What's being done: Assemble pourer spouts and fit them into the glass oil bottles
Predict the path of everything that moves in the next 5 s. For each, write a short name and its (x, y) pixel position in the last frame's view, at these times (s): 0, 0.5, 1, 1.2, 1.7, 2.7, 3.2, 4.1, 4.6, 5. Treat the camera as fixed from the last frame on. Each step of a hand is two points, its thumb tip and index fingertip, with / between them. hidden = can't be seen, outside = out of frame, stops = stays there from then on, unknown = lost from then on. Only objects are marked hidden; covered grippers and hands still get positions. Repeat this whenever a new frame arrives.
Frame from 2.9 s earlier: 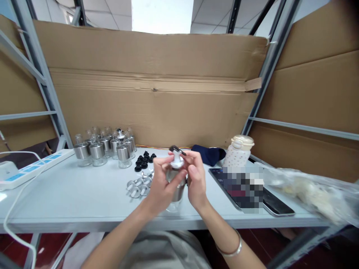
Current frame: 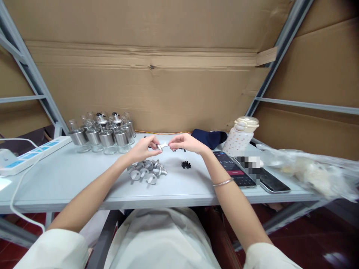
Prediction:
silver pourer spout: (162, 146) (170, 153) (172, 156) (172, 156) (171, 157) (172, 154) stops
small black spout insert: hidden hidden hidden (185, 151) (185, 151) (185, 153) (180, 150) (175, 150) stops
left hand: (161, 152)/(158, 146) (170, 166)/(174, 154) (171, 167)/(178, 159) (172, 167)/(177, 159) (172, 168)/(173, 161) (171, 165)/(176, 159) stops
right hand: (169, 146)/(169, 148) (174, 151)/(176, 154) (176, 152)/(179, 154) (184, 158)/(188, 157) (188, 163)/(189, 161) (184, 155)/(185, 157) (183, 154)/(179, 153) (176, 153)/(176, 148) (178, 154)/(178, 148) (178, 149)/(170, 145)

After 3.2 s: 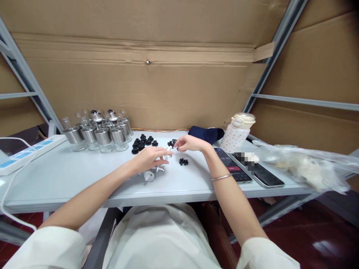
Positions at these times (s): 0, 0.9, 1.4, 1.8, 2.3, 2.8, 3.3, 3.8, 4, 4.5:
silver pourer spout: (168, 152) (168, 151) (169, 151) (170, 150) (172, 152) (171, 153) (168, 147) (172, 141) stops
small black spout insert: (177, 147) (172, 147) (173, 146) (173, 148) (175, 149) (175, 150) (170, 142) hidden hidden hidden
black rubber stopper: hidden hidden hidden hidden hidden hidden hidden (139, 147) (140, 146) (149, 142)
left hand: (168, 163)/(172, 156) (169, 161)/(170, 157) (169, 162)/(171, 157) (168, 161)/(172, 155) (169, 164)/(173, 158) (169, 164)/(173, 158) (165, 155)/(164, 142) (139, 145)/(141, 145) (140, 146)/(143, 144) (148, 145)/(149, 143)
right hand: (180, 151)/(176, 150) (173, 150)/(173, 145) (175, 151)/(175, 145) (175, 146)/(167, 142) (178, 148)/(166, 149) (177, 150)/(169, 150) (173, 145)/(170, 142) (172, 138)/(175, 137) (172, 139)/(175, 137) (171, 139)/(173, 140)

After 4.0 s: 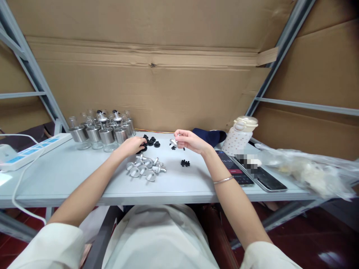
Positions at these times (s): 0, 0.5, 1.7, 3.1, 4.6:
silver pourer spout: (173, 142) (173, 142) (171, 145) (171, 149) (180, 165)
black rubber stopper: (142, 146) (151, 142) (167, 145) (171, 151) (181, 169)
left hand: (143, 146)/(145, 145) (150, 145)/(152, 144) (165, 149)/(165, 144) (167, 151)/(168, 147) (176, 172)/(185, 168)
right hand: (175, 139)/(177, 138) (174, 139)/(176, 141) (172, 146)/(173, 144) (172, 149)/(170, 149) (171, 142)/(174, 145)

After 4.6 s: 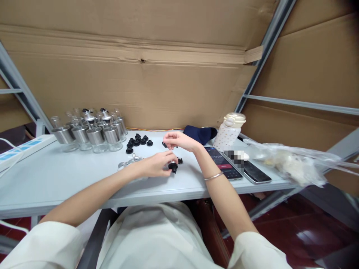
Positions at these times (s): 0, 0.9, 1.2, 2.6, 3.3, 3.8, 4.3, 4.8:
silver pourer spout: (172, 164) (160, 142) (160, 142) (160, 144) (158, 145) (159, 146) (160, 144) (161, 144)
black rubber stopper: (173, 167) (161, 144) (160, 145) (160, 146) (158, 148) (159, 149) stops
left hand: (168, 171)/(177, 166) (160, 144)/(158, 141) (160, 144)/(156, 141) (162, 146)/(156, 142) (161, 152)/(154, 145) (161, 151)/(154, 145) (160, 151)/(157, 143) (161, 153)/(163, 148)
right hand: (163, 141)/(166, 143) (162, 145)/(161, 141) (163, 146)/(161, 141) (160, 147)/(158, 143) (162, 151)/(159, 146) (158, 152)/(159, 147) (163, 155)/(164, 143) (163, 145)/(163, 142)

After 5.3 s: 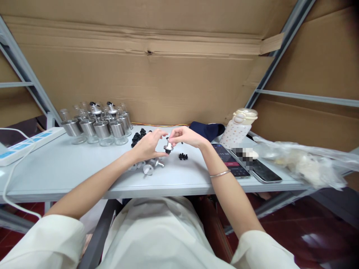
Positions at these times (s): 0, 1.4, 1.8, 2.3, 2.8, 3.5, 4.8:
silver pourer spout: (169, 146) (169, 145) (169, 145) (168, 138) (168, 138) stops
small black spout insert: (168, 139) (168, 138) (169, 138) (167, 131) hidden hidden hidden
black rubber stopper: (168, 151) (167, 150) (168, 150) (166, 143) stops
black spout flip lid: (182, 143) (182, 141) (183, 143) (176, 128) (172, 131) (171, 133) (172, 135)
left hand: (168, 156)/(167, 138) (167, 153)/(168, 147) (168, 153)/(169, 148) (166, 147)/(168, 141) (166, 148)/(169, 131) (165, 150)/(171, 130) (165, 151)/(172, 133)
right hand: (168, 142)/(170, 142) (183, 141)/(181, 139) (183, 142)/(181, 141) (175, 125)/(176, 126) (171, 131)/(172, 130) (171, 134)/(170, 133) (171, 133)/(173, 133)

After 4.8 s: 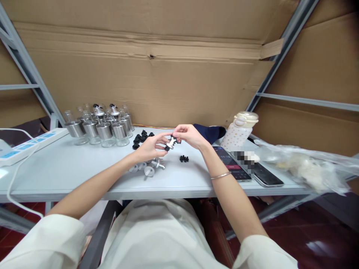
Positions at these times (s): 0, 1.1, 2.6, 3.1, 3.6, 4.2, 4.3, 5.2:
right hand: (172, 135)/(174, 135) (171, 139)/(170, 133) (171, 138)/(170, 132) (173, 137)/(168, 134) (176, 141)/(169, 140) (178, 144)/(170, 143) stops

